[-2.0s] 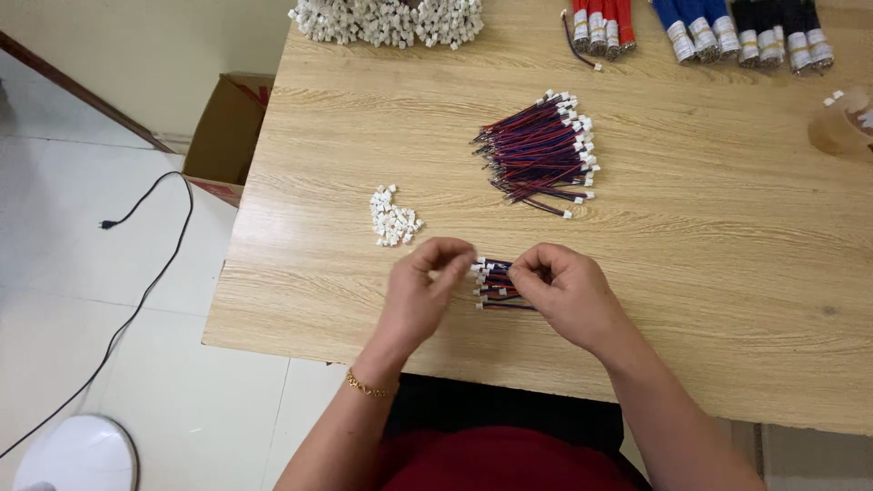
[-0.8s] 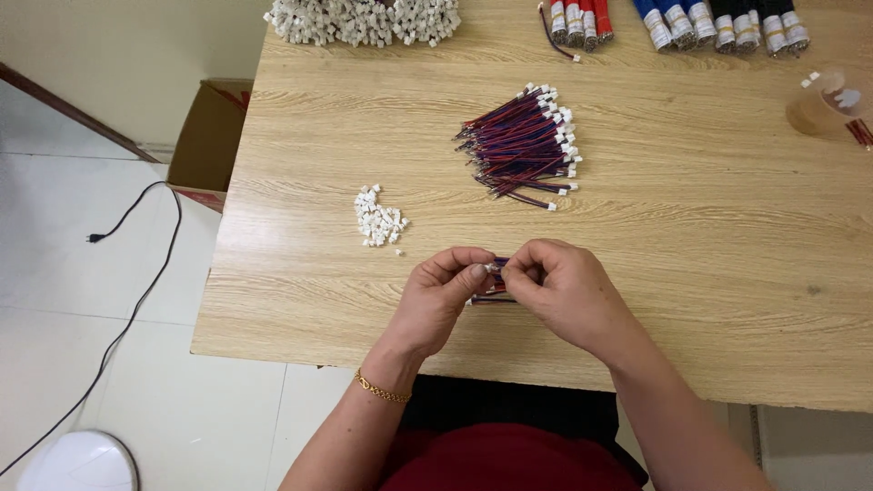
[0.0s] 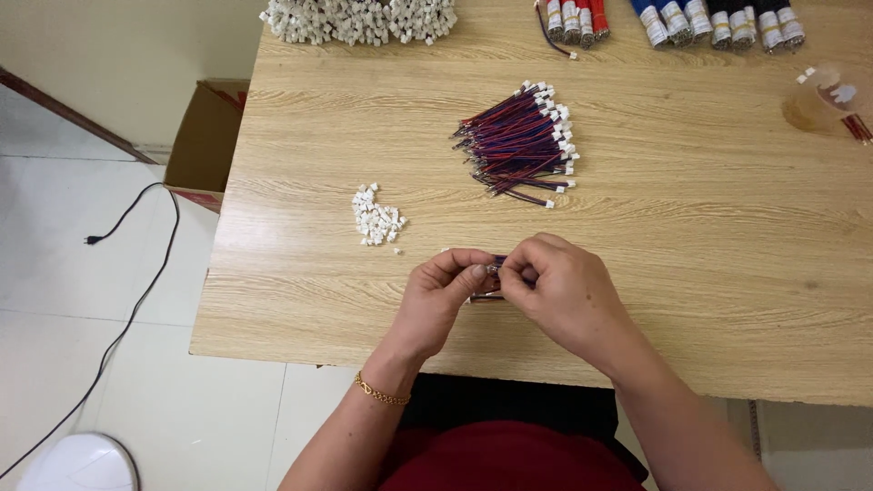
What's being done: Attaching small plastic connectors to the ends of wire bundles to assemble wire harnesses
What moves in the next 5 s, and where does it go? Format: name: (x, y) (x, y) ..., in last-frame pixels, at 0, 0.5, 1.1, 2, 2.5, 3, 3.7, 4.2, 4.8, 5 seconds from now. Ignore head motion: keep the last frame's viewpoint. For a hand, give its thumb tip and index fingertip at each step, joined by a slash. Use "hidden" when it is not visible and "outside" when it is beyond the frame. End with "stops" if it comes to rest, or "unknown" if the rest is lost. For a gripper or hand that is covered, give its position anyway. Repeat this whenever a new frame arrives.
red, blue and black wire harness: (501, 270) (499, 265) (502, 266) (499, 256) (500, 252) (510, 258) (517, 253) hidden hidden hidden
small white plastic connector: (490, 269) (488, 262) (493, 266) (487, 252) (486, 249) (490, 254) (489, 247) hidden hidden hidden
red, blue and black wire harness: (525, 198) (525, 198) (525, 198) (525, 198) (525, 198) (525, 198) (525, 198) (533, 203) (514, 245) (523, 246)
left hand: (484, 269)/(490, 258) (483, 263)/(488, 252) (491, 266)/(497, 258) (480, 252)/(487, 246) (478, 249)/(487, 243) (484, 254)/(492, 246) (484, 251)/(486, 243) (464, 253)/(465, 232) (524, 256)/(516, 219) (518, 256)/(527, 243)
right hand: (505, 275)/(512, 277) (504, 270)/(507, 272) (506, 272)/(508, 274) (498, 270)/(497, 268) (506, 266)/(508, 267) (513, 264)/(524, 268) (525, 239)/(533, 224) (556, 216)/(560, 206) (542, 248)/(534, 233) (543, 252)/(536, 241)

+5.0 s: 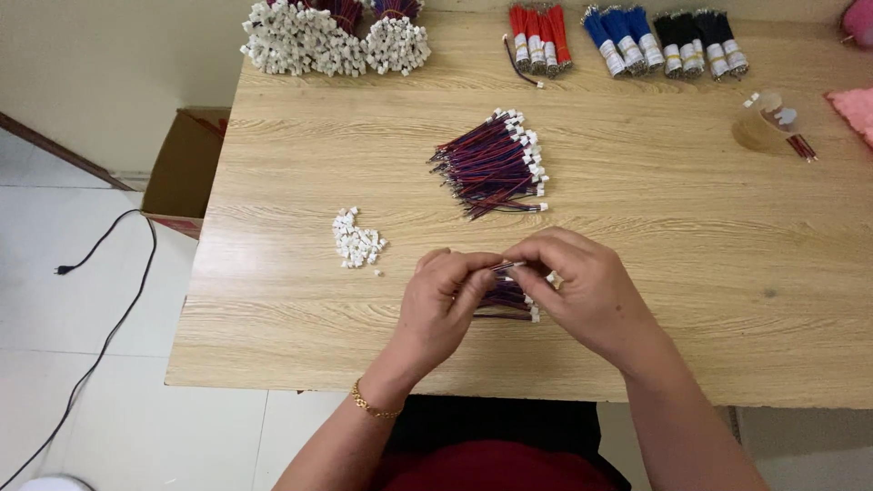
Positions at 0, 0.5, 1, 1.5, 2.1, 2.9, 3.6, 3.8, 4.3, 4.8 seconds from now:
red, blue and black wire harness: (496, 263) (505, 259) (479, 274) (480, 270) (481, 268) (477, 263) (474, 267) (473, 264) (470, 270) (486, 280)
left hand: (493, 273)/(501, 260) (457, 275)/(464, 282) (471, 276)/(475, 275) (462, 270)/(467, 269) (458, 263)/(466, 266) (457, 261)/(462, 261) (457, 262)/(462, 264) (457, 262)/(460, 263) (454, 267)/(457, 265) (376, 278)/(371, 266)
right hand: (515, 269)/(508, 258) (554, 251)/(551, 232) (484, 281)/(481, 279) (488, 278)/(487, 279) (488, 270)/(488, 277) (482, 272)/(484, 274) (481, 274)/(481, 277) (478, 274)/(476, 277) (476, 272)/(471, 267) (465, 283)/(465, 284)

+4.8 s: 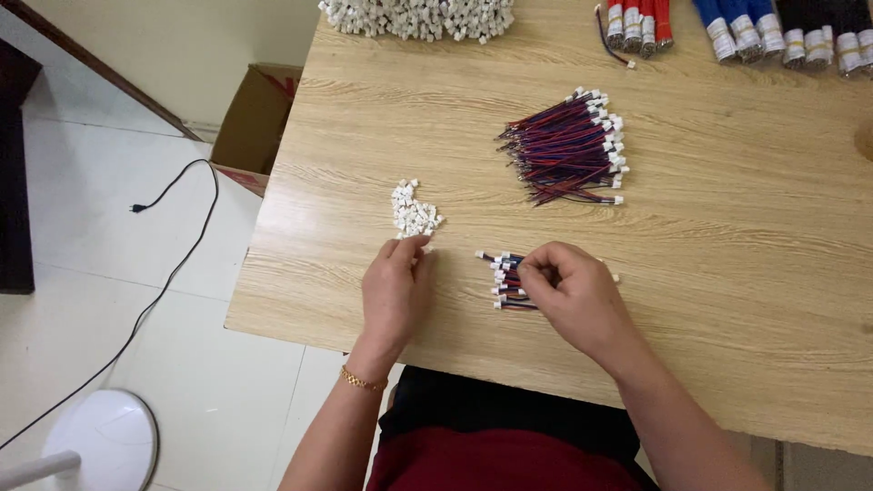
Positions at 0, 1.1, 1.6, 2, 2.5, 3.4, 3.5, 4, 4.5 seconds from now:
small white plastic connector: (427, 248) (522, 261) (523, 263) (525, 269) (525, 262) (530, 257) stops
left hand: (430, 255)/(426, 242) (511, 252)/(521, 250) (512, 255)/(523, 253) (516, 260)/(523, 258) (517, 253)/(522, 254) (520, 248)/(528, 249) stops
right hand: (525, 272)/(524, 272) (542, 279)/(543, 283) (543, 279)/(546, 283) (538, 275)/(546, 280) (541, 270)/(539, 273) (549, 263)/(554, 273) (551, 262)/(556, 273) (558, 262)/(560, 274) (560, 257)/(560, 272)

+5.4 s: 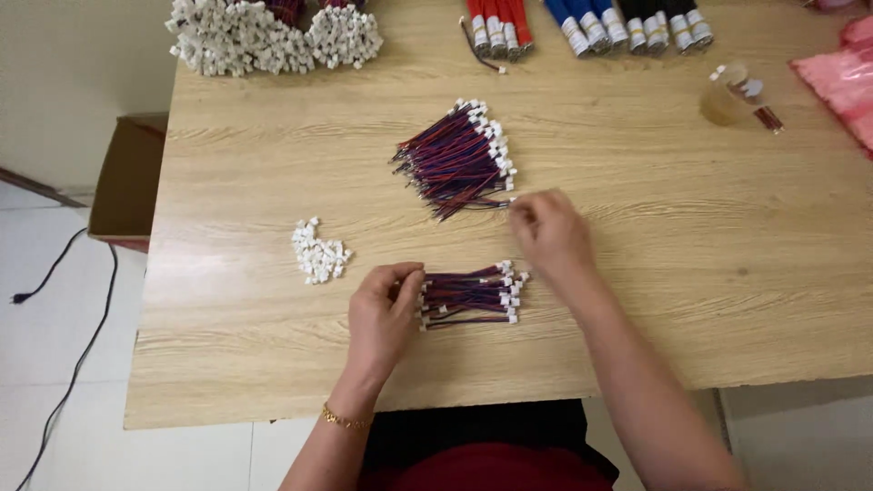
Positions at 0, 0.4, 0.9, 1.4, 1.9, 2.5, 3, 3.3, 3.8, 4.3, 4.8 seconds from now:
red, blue and black wire harness: (482, 205) (488, 201) (474, 265) (461, 275) (429, 298) (436, 288) (437, 280) (438, 283) (434, 280) (432, 283) (431, 287)
left hand: (419, 274)/(419, 267) (414, 273)/(416, 258) (476, 268)/(480, 258) (419, 283)/(427, 287) (434, 295)/(436, 299) (429, 281)/(433, 279) (428, 275)/(435, 274) stops
right hand: (515, 221)/(515, 209) (513, 214)/(514, 199) (491, 260)/(484, 247) (520, 248)/(515, 213) (444, 297)/(449, 296) (451, 287)/(455, 288) (452, 279)/(454, 281) (450, 285)/(455, 286) (452, 278)/(446, 263) (443, 282)/(446, 281) (442, 288)/(447, 291)

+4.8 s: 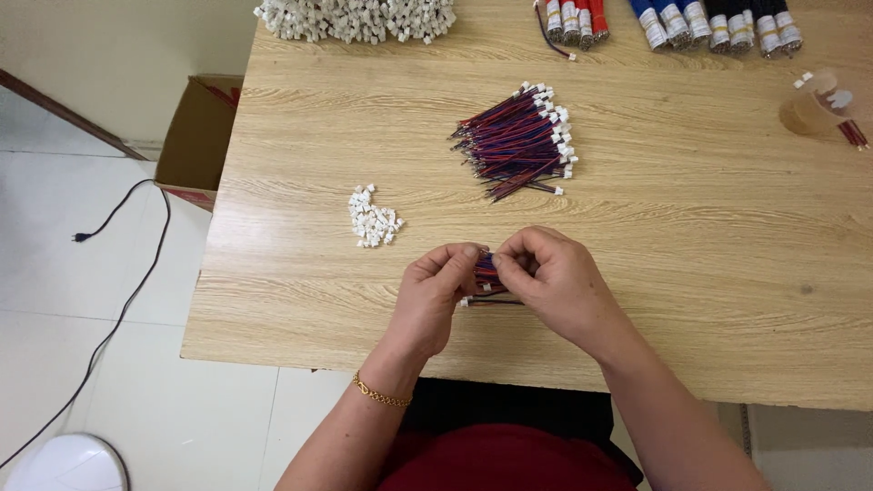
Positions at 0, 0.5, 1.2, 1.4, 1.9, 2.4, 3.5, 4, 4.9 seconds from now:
small white plastic connector: hidden hidden (416, 225) (419, 225) (481, 257) (482, 260) (485, 255) stops
left hand: (475, 249)/(483, 254) (452, 239)/(458, 245) (417, 230)/(414, 228) (421, 230)/(414, 223) (475, 258)/(482, 246) (478, 260)/(487, 248) stops

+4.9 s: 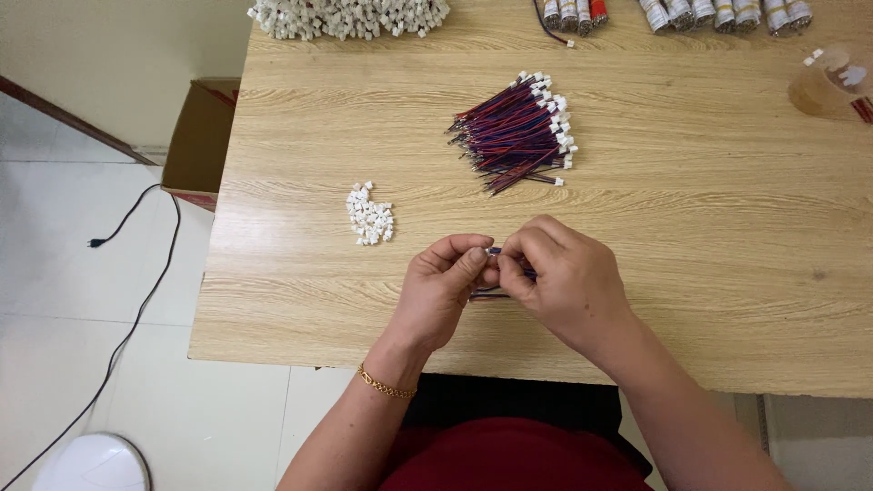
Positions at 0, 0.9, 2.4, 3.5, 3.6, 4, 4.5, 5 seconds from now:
red, blue and black wire harness: (501, 252) (504, 246) (500, 252) (520, 251) hidden hidden hidden hidden
red, blue and black wire harness: (535, 176) (535, 176) (535, 176) (535, 176) (536, 179) (538, 173) (520, 210) (526, 236)
left hand: (481, 252)/(488, 243) (469, 243)/(476, 233) (488, 256)/(493, 244) (484, 248)/(492, 240) (470, 244)/(480, 231) (409, 227)/(414, 207) (493, 239)/(486, 197) (480, 249)/(492, 248)
right hand: (506, 252)/(514, 265) (510, 251)/(518, 257) (506, 250)/(512, 261) (555, 201)/(564, 176) (554, 195)/(559, 184) (582, 172)/(582, 161) (560, 205)/(552, 187) (572, 232)/(565, 214)

